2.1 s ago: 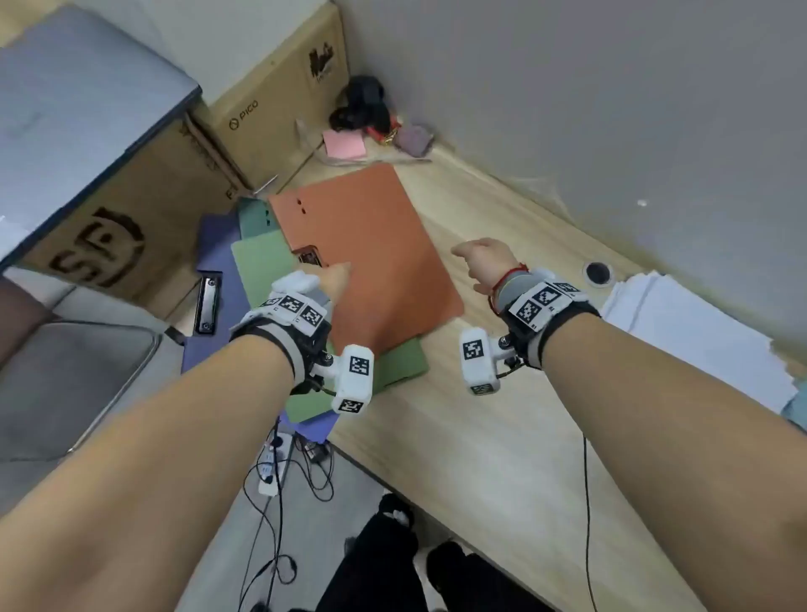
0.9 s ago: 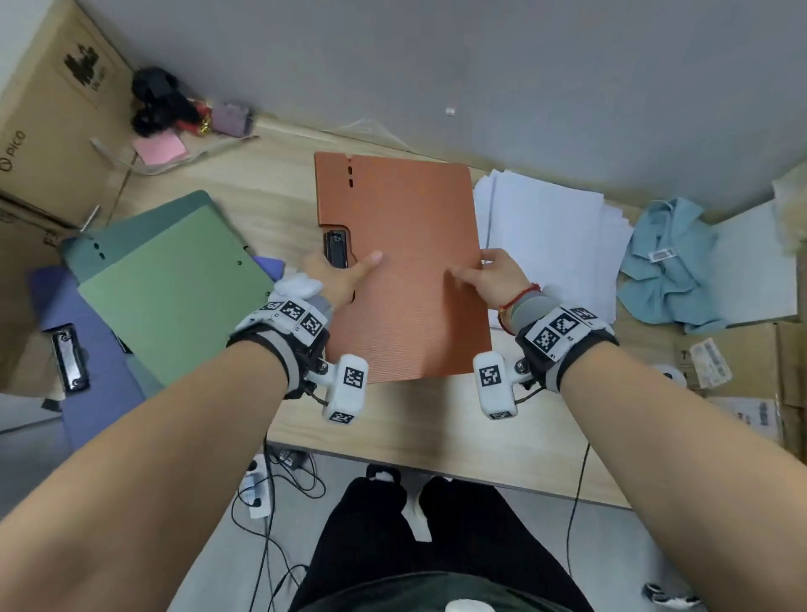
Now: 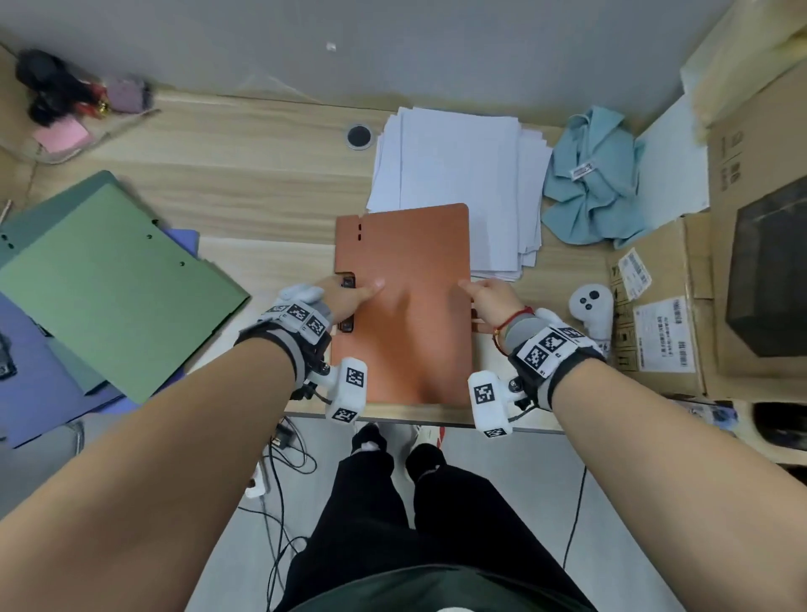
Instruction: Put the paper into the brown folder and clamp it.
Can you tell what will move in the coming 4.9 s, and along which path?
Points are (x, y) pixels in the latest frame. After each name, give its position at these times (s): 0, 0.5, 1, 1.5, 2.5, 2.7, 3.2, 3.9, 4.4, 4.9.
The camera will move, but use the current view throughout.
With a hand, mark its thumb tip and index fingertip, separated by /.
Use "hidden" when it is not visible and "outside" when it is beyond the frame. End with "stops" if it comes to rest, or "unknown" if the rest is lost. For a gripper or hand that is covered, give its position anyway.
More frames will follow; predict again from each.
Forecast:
brown folder: (403, 305) (372, 334) (265, 305) (271, 283) (266, 265) stops
sheaf of white paper: (460, 177) (460, 177) (460, 177) (460, 177) (467, 172) (482, 153) (447, 110) (415, 204) (406, 234) (425, 294)
left hand: (389, 274)/(360, 289) (350, 207)/(327, 215) (222, 219)/(207, 176) (293, 242)/(277, 244) (413, 191)/(418, 186) (418, 160)/(427, 149) (369, 120)/(374, 119) (341, 208)/(347, 189) (355, 214)/(331, 227) (356, 298)/(341, 289)
right hand: (453, 278)/(456, 293) (361, 219)/(340, 256) (358, 258)/(370, 273) (385, 256)/(402, 269) (502, 197)/(518, 193) (510, 179)/(521, 183) (482, 128)/(480, 118) (451, 226)/(458, 212) (439, 237)/(446, 235) (448, 292)/(461, 296)

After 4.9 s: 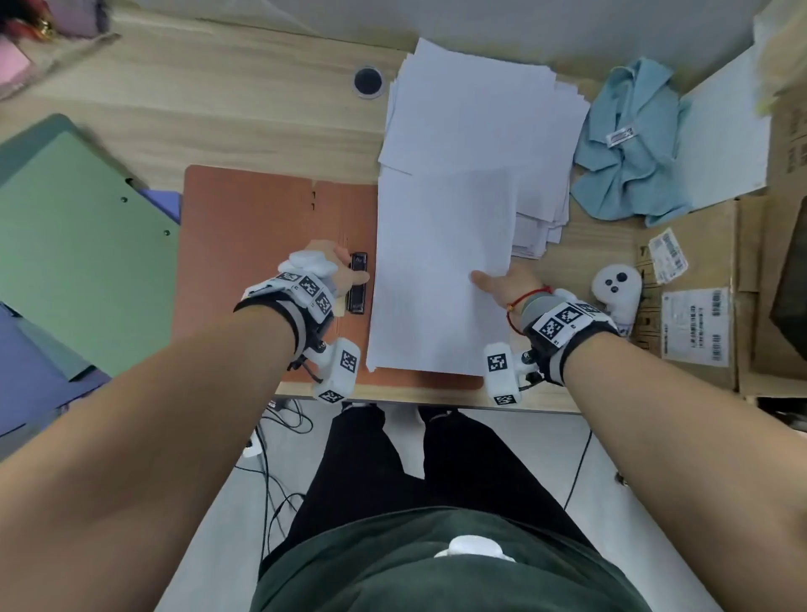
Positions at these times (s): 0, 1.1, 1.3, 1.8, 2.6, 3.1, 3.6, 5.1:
brown folder: (284, 259) (284, 259) (284, 259) (284, 259) (284, 259) (279, 271) (225, 270) (413, 277)
sheaf of white paper: (441, 271) (423, 283) (420, 283) (418, 286) (418, 284) (415, 287) (415, 287) hidden
left hand: (369, 277)/(354, 267) (371, 280)/(354, 270) (366, 271)/(354, 262) (367, 273)/(348, 261) (357, 262)/(336, 256) (242, 251)/(203, 265) (214, 173)/(194, 190) (376, 223)/(344, 246)
right hand: (470, 272)/(481, 275) (450, 275)/(478, 282) (446, 279)/(482, 281) (447, 282)/(483, 282) (455, 271)/(465, 267) (371, 260)/(391, 232) (363, 255)/(382, 232) (457, 259)/(470, 258)

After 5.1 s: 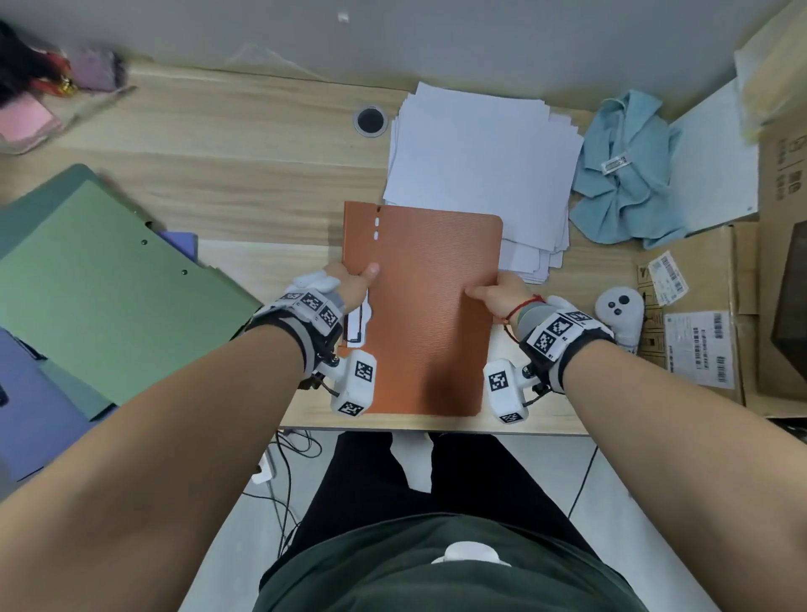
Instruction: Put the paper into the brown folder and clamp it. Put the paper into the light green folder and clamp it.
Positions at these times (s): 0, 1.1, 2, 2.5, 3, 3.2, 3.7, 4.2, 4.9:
brown folder: (421, 309) (297, 183) (304, 159) stops
light green folder: (111, 290) (111, 290) (111, 290) (128, 311) (157, 326) (167, 312) (294, 166) (427, 178) (449, 269)
left hand: (384, 257)/(352, 277) (274, 211)/(249, 183) (154, 193)/(126, 180) (137, 273)/(107, 265) (179, 263)/(142, 258) (192, 239)/(160, 243) (235, 13)/(191, 44) (378, 135)/(367, 139) (404, 230)/(380, 234)
right hand: (463, 288)/(475, 286) (340, 204)/(370, 193) (270, 175)/(286, 165) (207, 298)/(236, 293) (212, 320)/(235, 313) (215, 314)/(223, 302) (383, 211)/(394, 203) (410, 231)/(416, 196) (500, 258)/(533, 236)

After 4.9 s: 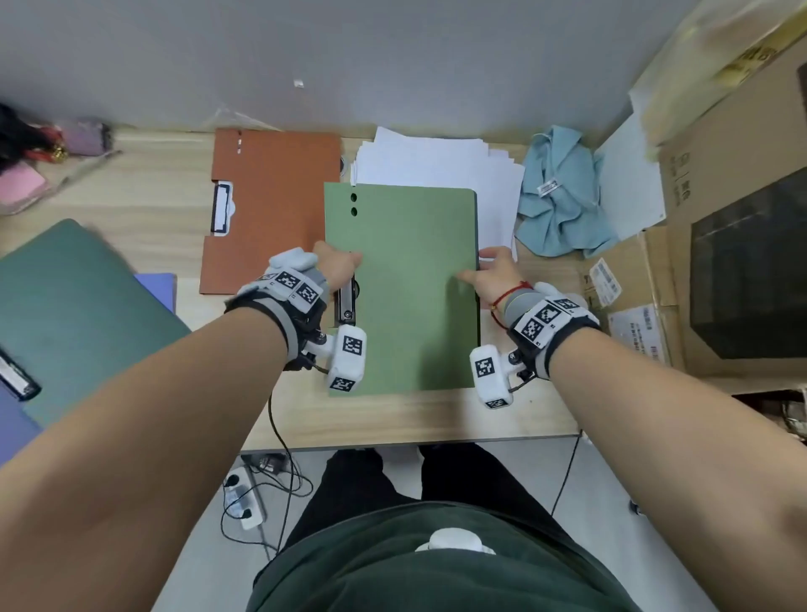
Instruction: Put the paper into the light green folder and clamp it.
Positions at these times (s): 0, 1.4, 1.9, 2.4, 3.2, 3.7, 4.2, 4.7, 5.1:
light green folder: (406, 288) (397, 322) (336, 353) (352, 362) (372, 366) stops
sheaf of white paper: (439, 170) (439, 170) (439, 170) (439, 170) (433, 189) stops
left hand: (360, 255)/(342, 262) (358, 177)/(343, 199) (250, 260)/(244, 228) (220, 261)/(213, 257) (413, 286)/(404, 273) (410, 270)/(404, 261) (416, 211)/(406, 224) (407, 219)/(398, 224) (403, 223)/(392, 216)
right hand: (449, 273)/(478, 253) (387, 191)/(351, 243) (377, 269)/(381, 273) (391, 295)/(396, 292) (437, 269)/(430, 255) (441, 262)/(440, 231) (441, 251)/(438, 241) (445, 255)/(431, 256) (444, 260)/(430, 258)

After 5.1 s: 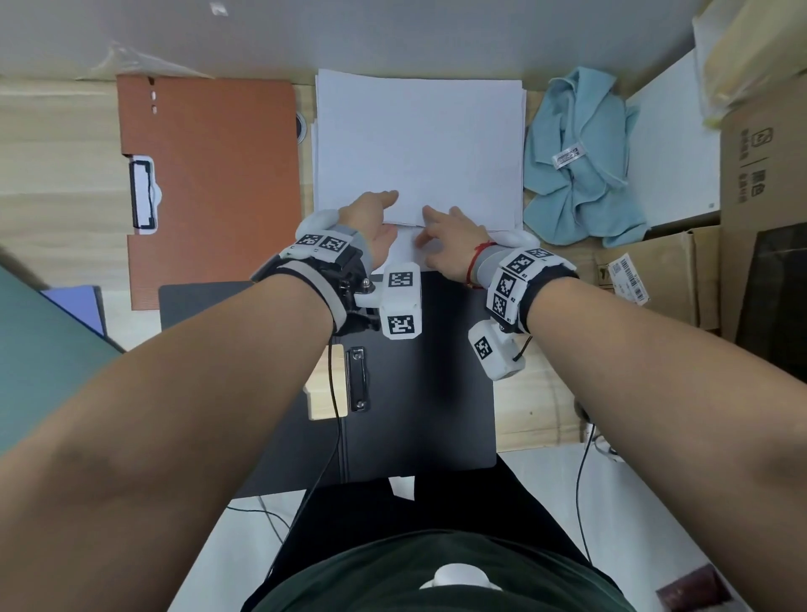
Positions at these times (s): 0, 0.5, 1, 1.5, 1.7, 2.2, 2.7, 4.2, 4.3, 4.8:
sheaf of white paper: (419, 151) (408, 154) (392, 140) (416, 130) (398, 176) (392, 194) (395, 198) (432, 338) (438, 350) (432, 354)
right hand: (435, 257)/(418, 253) (429, 219)/(426, 221) (433, 189)/(483, 134) (463, 192)/(464, 183) (455, 206)/(465, 184) (438, 213)/(453, 190) (450, 204)/(458, 206) (467, 338)/(504, 324) (470, 349)/(508, 339) (461, 359)/(497, 355)

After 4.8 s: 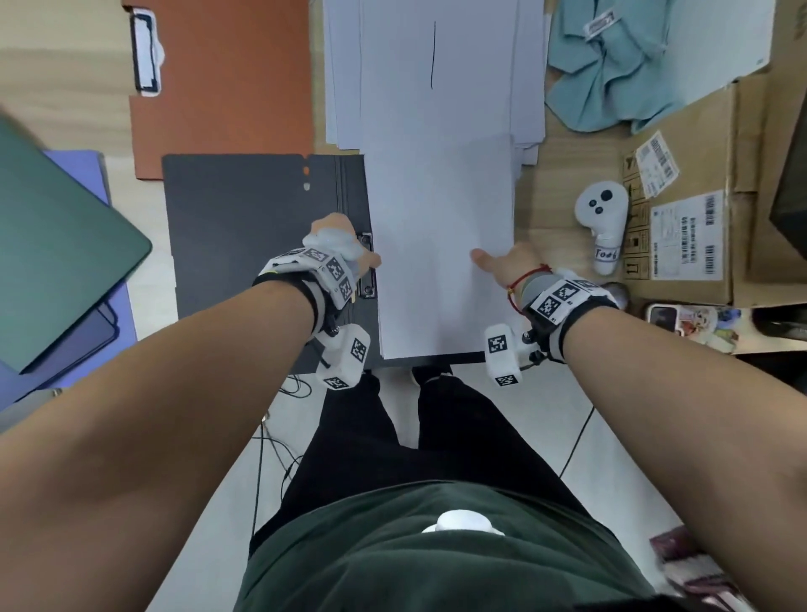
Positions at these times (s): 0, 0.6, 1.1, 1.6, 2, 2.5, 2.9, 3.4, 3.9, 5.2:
light green folder: (277, 233) (277, 233) (277, 233) (277, 233) (277, 233) (277, 233) (277, 233) (277, 233) (258, 288) (449, 290)
sheaf of white paper: (443, 246) (438, 248) (429, 260) (435, 249) (431, 251) (431, 252) (429, 251) (432, 255) (432, 257) hidden
left hand: (373, 261)/(355, 251) (368, 262)/(359, 254) (364, 260)/(358, 251) (377, 260)/(357, 249) (377, 260)/(355, 248) (383, 256)/(358, 254) (382, 256)/(353, 258) (379, 254)/(343, 260) (258, 248)/(178, 218) (380, 236)/(347, 239)
right hand: (472, 247)/(510, 252) (465, 250)/(504, 257) (457, 261)/(498, 265) (463, 250)/(504, 252) (460, 248)/(502, 248) (456, 249)/(497, 250) (461, 247)/(503, 243) (492, 255)/(509, 251) (367, 239)/(377, 221) (464, 228)/(496, 214)

